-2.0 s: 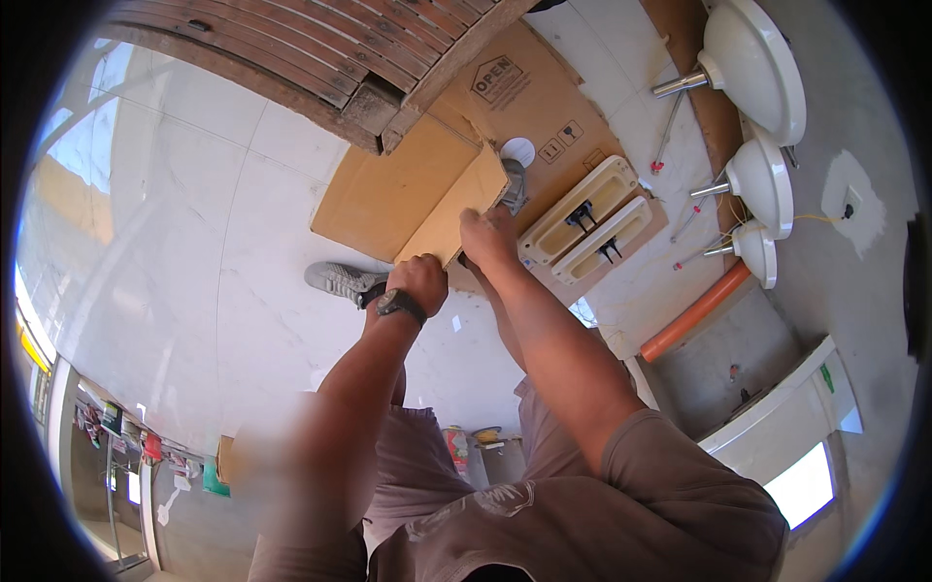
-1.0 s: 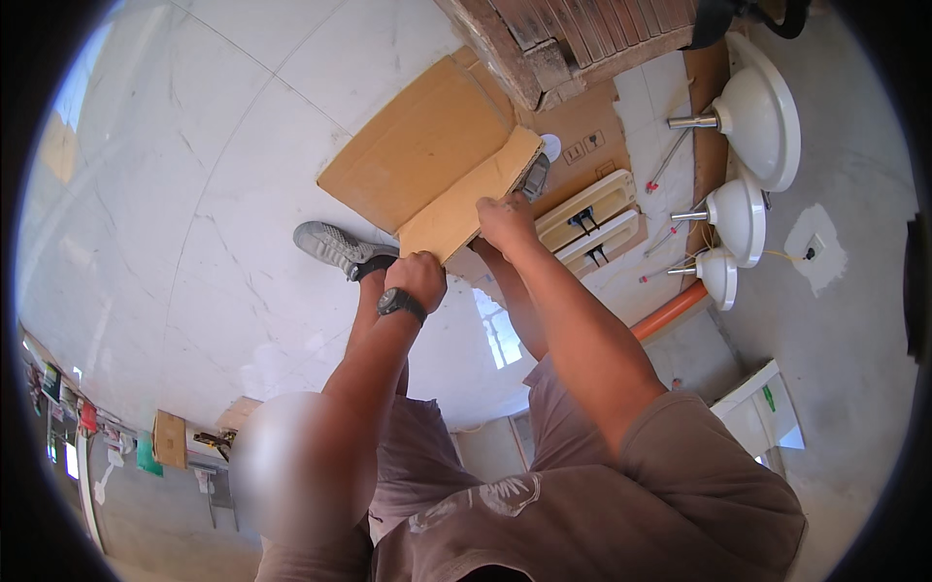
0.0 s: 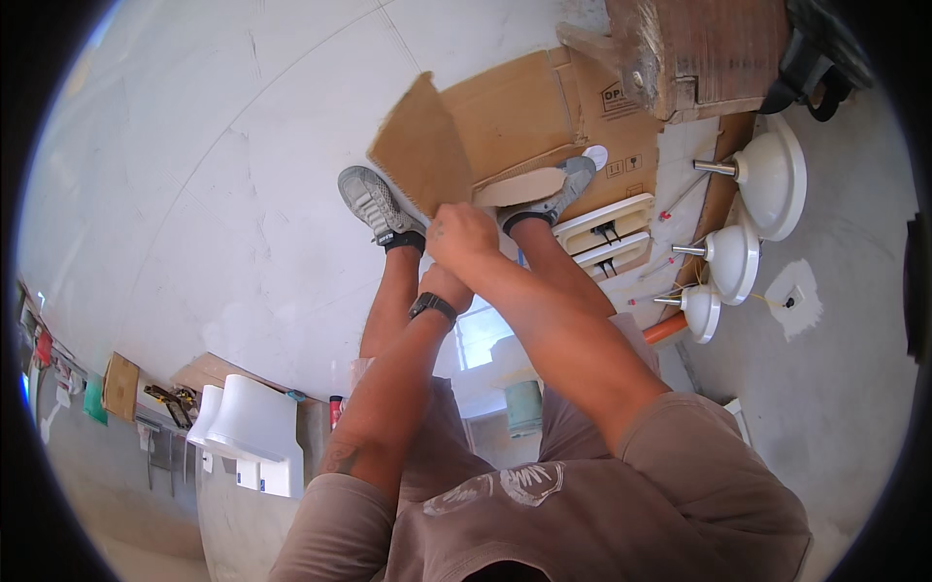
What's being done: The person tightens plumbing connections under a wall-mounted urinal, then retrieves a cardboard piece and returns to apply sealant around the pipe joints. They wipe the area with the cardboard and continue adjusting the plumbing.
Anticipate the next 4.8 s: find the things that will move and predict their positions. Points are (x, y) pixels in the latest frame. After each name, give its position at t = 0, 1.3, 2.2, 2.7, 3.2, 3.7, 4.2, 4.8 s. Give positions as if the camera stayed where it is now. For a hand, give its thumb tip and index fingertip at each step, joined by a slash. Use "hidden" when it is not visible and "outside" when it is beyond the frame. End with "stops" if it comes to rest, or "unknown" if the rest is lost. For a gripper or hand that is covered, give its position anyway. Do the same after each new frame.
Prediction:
large torn cardboard sheet: (424, 148) (138, 559) (357, 552) (414, 528) (482, 507) (484, 507) (508, 502) (534, 485)
left hand: (469, 271)/(462, 268) outside/(203, 564) (385, 554)/(386, 541) (428, 531)/(438, 518) (489, 512)/(494, 504) (504, 509)/(501, 508) (517, 501)/(518, 502) (546, 488)/(547, 484)
right hand: (436, 230)/(439, 232) outside/(174, 575) (326, 562)/(321, 550) (387, 539)/(386, 528) (453, 513)/(453, 503) (466, 509)/(466, 512) (486, 504)/(490, 504) (515, 489)/(509, 485)

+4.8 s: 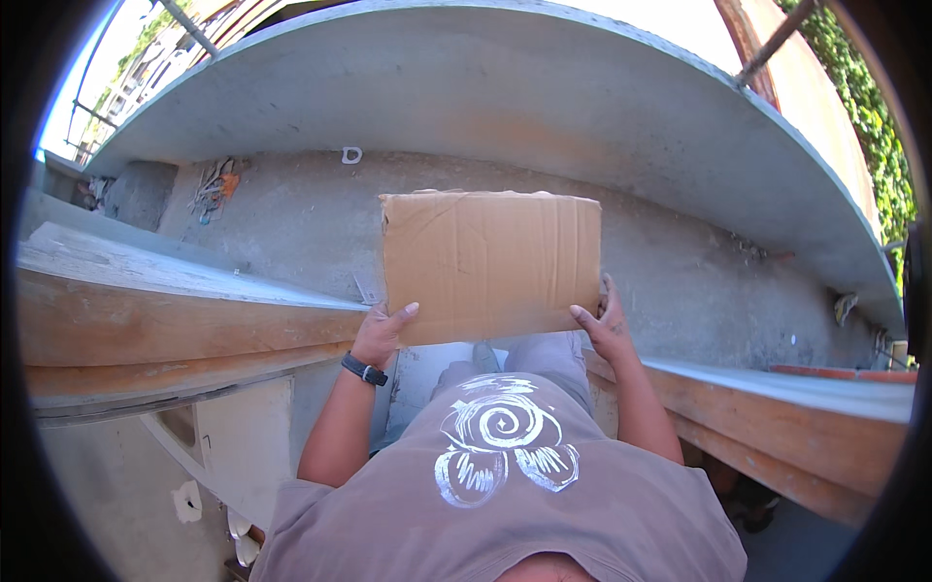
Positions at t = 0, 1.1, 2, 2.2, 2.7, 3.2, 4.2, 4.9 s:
large torn cardboard sheet: (491, 266) (298, 132) (182, 173) (175, 174) (148, 186) (130, 195) (109, 211) (99, 261)
left hand: (415, 306)/(418, 286) (265, 174)/(276, 177) (178, 205)/(183, 215) (171, 198)/(171, 213) (145, 201)/(137, 216) (123, 194)/(124, 202) (109, 200)/(110, 204) (95, 259)/(98, 260)
right hand: (572, 310)/(603, 276) (333, 99)/(340, 100) (192, 135)/(194, 140) (186, 140)/(188, 142) (162, 160)/(162, 163) (140, 175)/(140, 176) (110, 197)/(111, 196) (97, 257)/(100, 258)

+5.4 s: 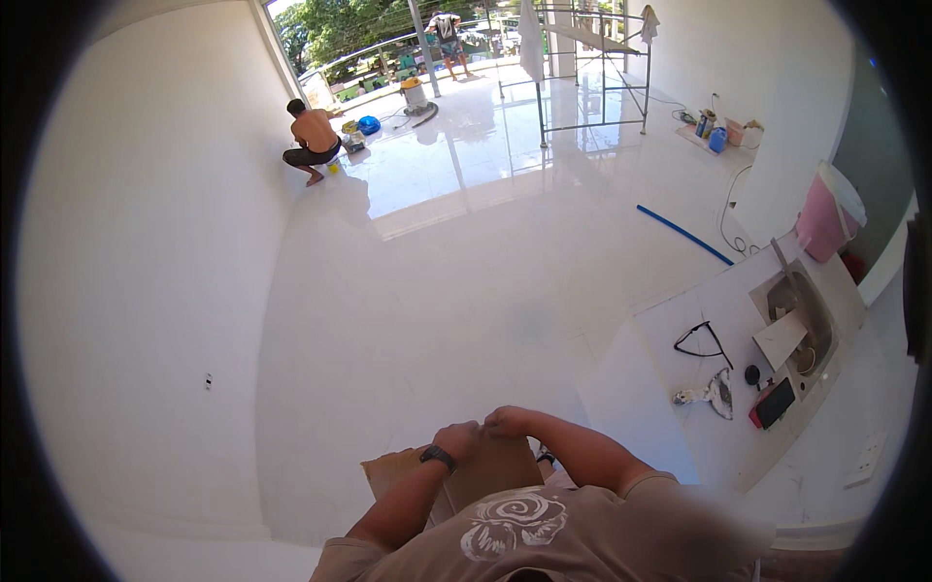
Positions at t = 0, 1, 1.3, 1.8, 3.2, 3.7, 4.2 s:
large torn cardboard sheet: (462, 474) (493, 274) (508, 240) (548, 195) (580, 157) (588, 152) (588, 156)
left hand: (481, 428)/(474, 435) (523, 242)/(520, 246) (538, 216)/(535, 221) (577, 182)/(573, 186) (600, 155)/(598, 159) (609, 150)/(607, 155) (607, 157)/(605, 159)
right hand: (489, 434)/(485, 433) (527, 255)/(530, 263) (544, 233)/(543, 236) (585, 193)/(585, 196) (606, 153)/(605, 157) (618, 153)/(618, 158) (617, 156)/(615, 160)

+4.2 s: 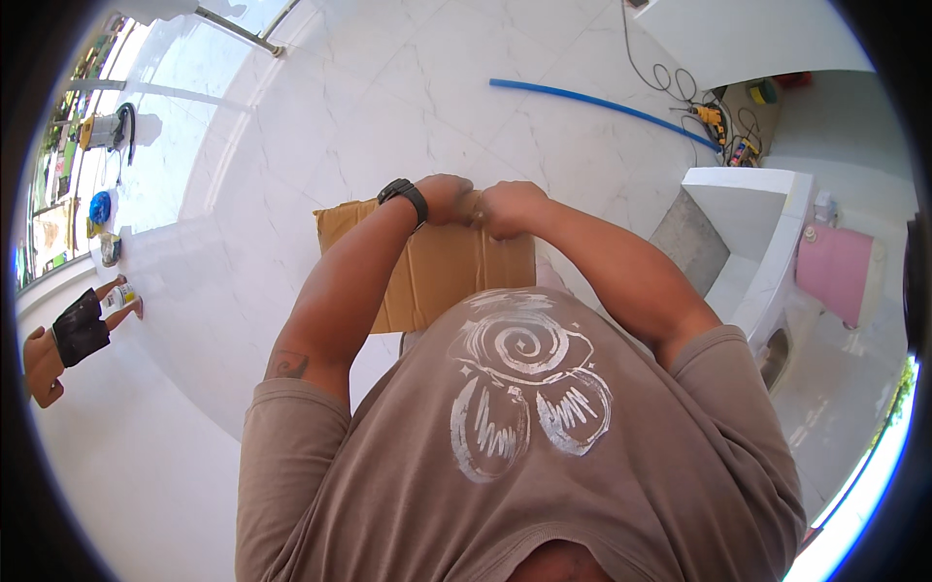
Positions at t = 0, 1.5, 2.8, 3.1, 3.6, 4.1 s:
large torn cardboard sheet: (433, 263) (502, 63) (520, 78) (524, 73) (601, 75) (670, 85)
small cardboard strip: hidden (515, 180) (486, 184) (493, 176) (552, 132) (637, 115)
left hand: (471, 228)/(458, 204) (451, 186)/(465, 166) (476, 133)/(474, 132) (479, 127)/(479, 127) (546, 102)/(540, 107) (636, 82)/(623, 90)
right hand: (501, 237)/(492, 226) (506, 179)/(509, 154) (479, 175)/(490, 169) (475, 164)/(485, 157) (538, 142)/(553, 139) (638, 109)/(633, 106)

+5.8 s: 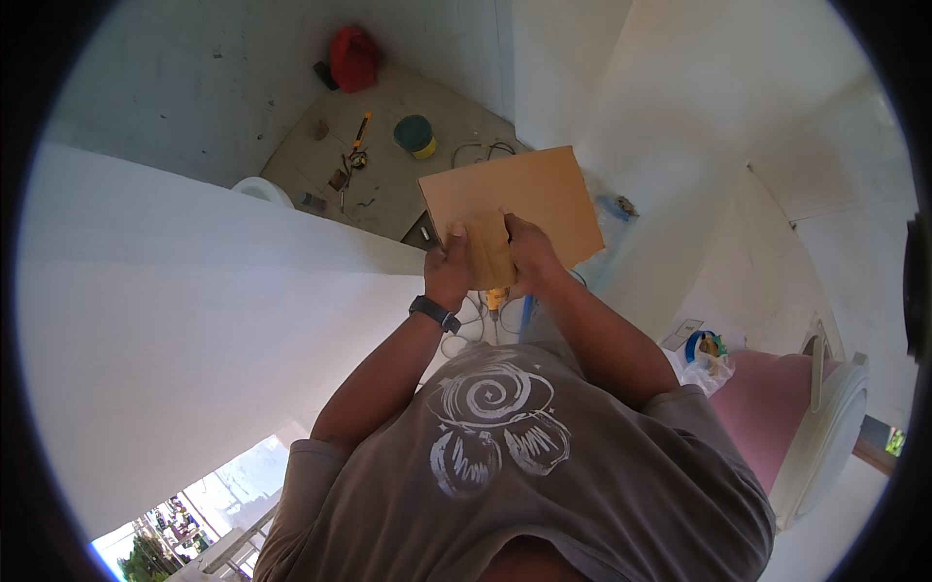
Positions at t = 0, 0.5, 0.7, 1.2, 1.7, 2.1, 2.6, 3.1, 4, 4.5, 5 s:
large torn cardboard sheet: (513, 208) (484, 159) (507, 137) (419, 116) (344, 159) (350, 198) (354, 170) (415, 233) (389, 263) stops
small cardboard strip: (492, 253) (485, 163) (490, 138) (383, 103) (297, 95) (344, 132) (342, 122) (373, 189) (334, 205) (327, 194) (338, 201)
left hand: (461, 227)/(468, 230) (458, 139)/(457, 159) (469, 117)/(468, 136) (354, 107)/(367, 116) (295, 148)/(296, 153) (309, 171)/(310, 181) (312, 161)/(316, 165) (379, 235)/(382, 236) (332, 209)/(340, 217) (325, 205)/(331, 203) (340, 206)/(349, 208)
right hand: (510, 215)/(490, 224) (485, 147)/(490, 133) (490, 122)/(489, 129) (378, 90)/(386, 99) (291, 89)/(298, 96) (334, 138)/(350, 141) (333, 125)/(348, 121) (367, 183)/(369, 190) (324, 206)/(327, 214) (313, 201)/(325, 210) (334, 204)/(335, 215)

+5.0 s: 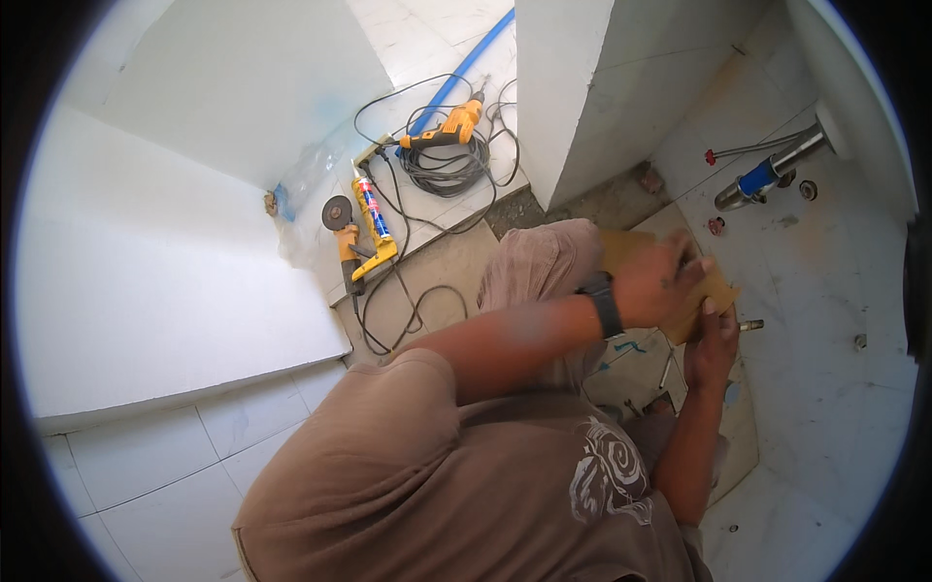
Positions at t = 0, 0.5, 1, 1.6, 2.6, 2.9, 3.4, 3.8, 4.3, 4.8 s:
yellow caulking gun with sealant tube: (377, 228) (377, 226) (375, 224) (332, 159) (781, 406) (790, 353) (786, 296) (788, 289) (793, 295) (793, 327)
left hand: (703, 266)/(680, 262) (401, 237)/(375, 240) (390, 236)/(368, 239) (347, 155)/(335, 159) (801, 358)/(786, 359) (805, 289)/(791, 300) (792, 244)/(783, 258) (794, 238)/(783, 252) (798, 238)/(787, 254) (787, 243)/(777, 247)
right hand: (709, 300)/(706, 284) (621, 370)/(638, 356) (642, 387)/(655, 381) (661, 339)/(674, 323) (715, 438)/(724, 429) (726, 400)/(745, 393) (735, 360)/(756, 356) (737, 350)/(758, 350) (751, 360)/(765, 357) (750, 374)/(755, 367)

